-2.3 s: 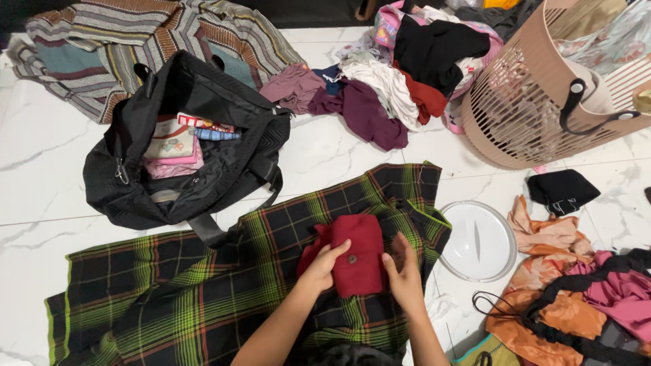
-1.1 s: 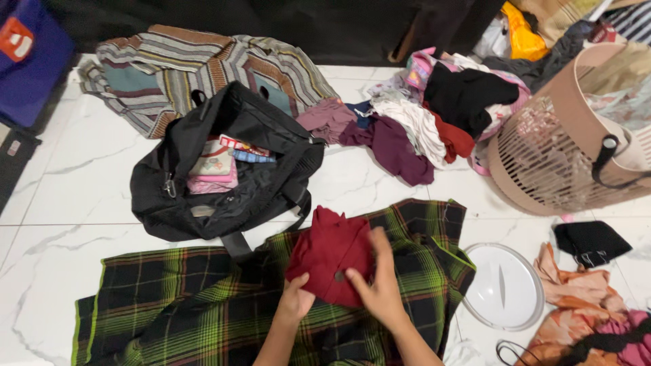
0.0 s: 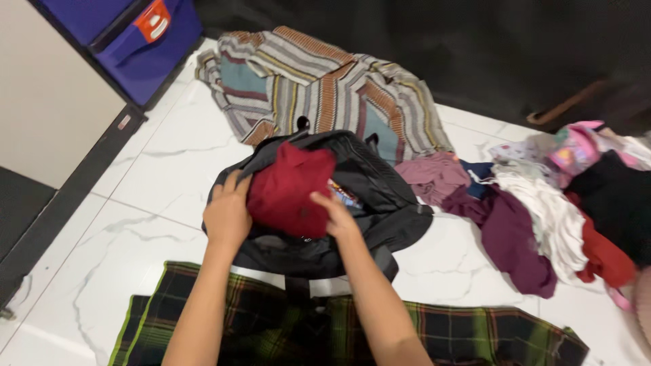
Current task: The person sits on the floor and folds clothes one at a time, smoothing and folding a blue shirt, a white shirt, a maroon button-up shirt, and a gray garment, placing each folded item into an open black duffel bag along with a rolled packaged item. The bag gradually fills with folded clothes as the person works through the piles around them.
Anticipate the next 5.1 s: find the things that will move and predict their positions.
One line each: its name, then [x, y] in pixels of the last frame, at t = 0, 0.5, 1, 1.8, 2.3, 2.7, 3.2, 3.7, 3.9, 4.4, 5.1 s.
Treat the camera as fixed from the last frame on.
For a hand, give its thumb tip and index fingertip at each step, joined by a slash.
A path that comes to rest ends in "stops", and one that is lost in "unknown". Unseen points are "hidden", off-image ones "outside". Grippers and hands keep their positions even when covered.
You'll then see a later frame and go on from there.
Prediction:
maroon button-up shirt: [291, 191] [283, 236] [283, 229] [337, 265] [344, 268] [289, 243] [278, 251] [274, 253] [279, 262] stops
black duffel bag: [325, 208] [314, 205] [308, 218] [299, 212] [299, 212] [300, 214] [302, 212] [302, 219] [305, 228] [304, 243] [298, 242]
left hand: [240, 205]/[249, 179] [264, 276]/[250, 236] [245, 288]/[216, 234] [326, 307]/[314, 234] [300, 259]/[277, 231] [258, 282]/[230, 235] [248, 295]/[224, 243] [243, 304]/[216, 252] [236, 309]/[204, 258] [247, 319]/[230, 282] [316, 349]/[312, 343]
right hand: [314, 197]/[319, 180] [285, 225]/[290, 208] [295, 220]/[308, 194] [343, 248]/[342, 220] [351, 255]/[345, 229] [290, 224]/[291, 221] [294, 243]/[294, 222] [280, 279]/[264, 268] [318, 304]/[302, 301] [300, 327]/[281, 326] [276, 311]/[275, 311]

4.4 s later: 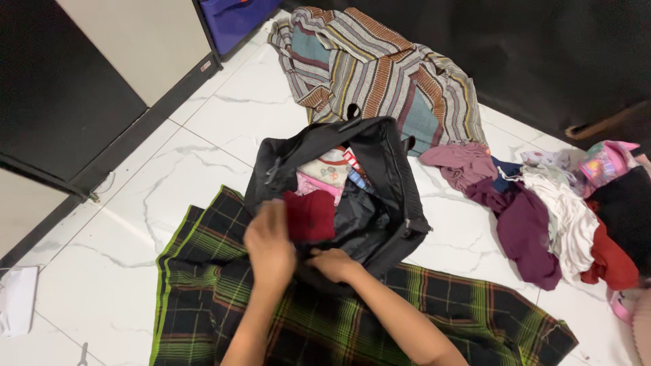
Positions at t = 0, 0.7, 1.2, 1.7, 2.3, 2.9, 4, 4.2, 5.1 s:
dark purple garment: [523, 229] [523, 229] [523, 229] [523, 229] [541, 221] [520, 342] outside outside outside
light gray garment: hidden hidden hidden hidden hidden hidden [555, 330] [555, 330] [504, 318]
left hand: [288, 239]/[282, 206] [331, 289]/[329, 285] [328, 301]/[327, 288] [305, 187]/[278, 160] [435, 240]/[430, 223] [511, 292]/[525, 280] [486, 332]/[507, 313] [509, 321]/[524, 308] [484, 352]/[490, 328]
right hand: [322, 268]/[306, 264] [304, 253]/[303, 254] [288, 207]/[283, 208] [387, 250]/[381, 241] [520, 248]/[524, 253] outside outside outside outside

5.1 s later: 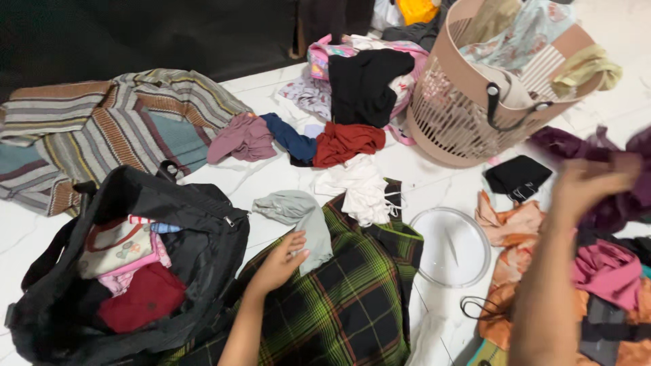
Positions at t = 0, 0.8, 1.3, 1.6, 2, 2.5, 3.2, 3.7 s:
dark purple garment: [610, 173] [572, 184] stops
light gray garment: [300, 222] [295, 231] [320, 248] [316, 246] [359, 228] [357, 268] [356, 237] [354, 283]
left hand: [306, 254]/[303, 234] [285, 230]/[274, 219] [309, 251]/[297, 246] [303, 251]/[306, 241] [295, 234]/[304, 221] [303, 274]/[303, 283] [311, 251]/[299, 222] [309, 246]/[301, 244]
right hand: [561, 148]/[578, 136] [311, 200]/[301, 200] [337, 246]/[353, 215] [344, 263]/[339, 246] [429, 236]/[412, 223] [402, 248]/[397, 239] [408, 244]/[405, 222] [408, 246]/[419, 249]

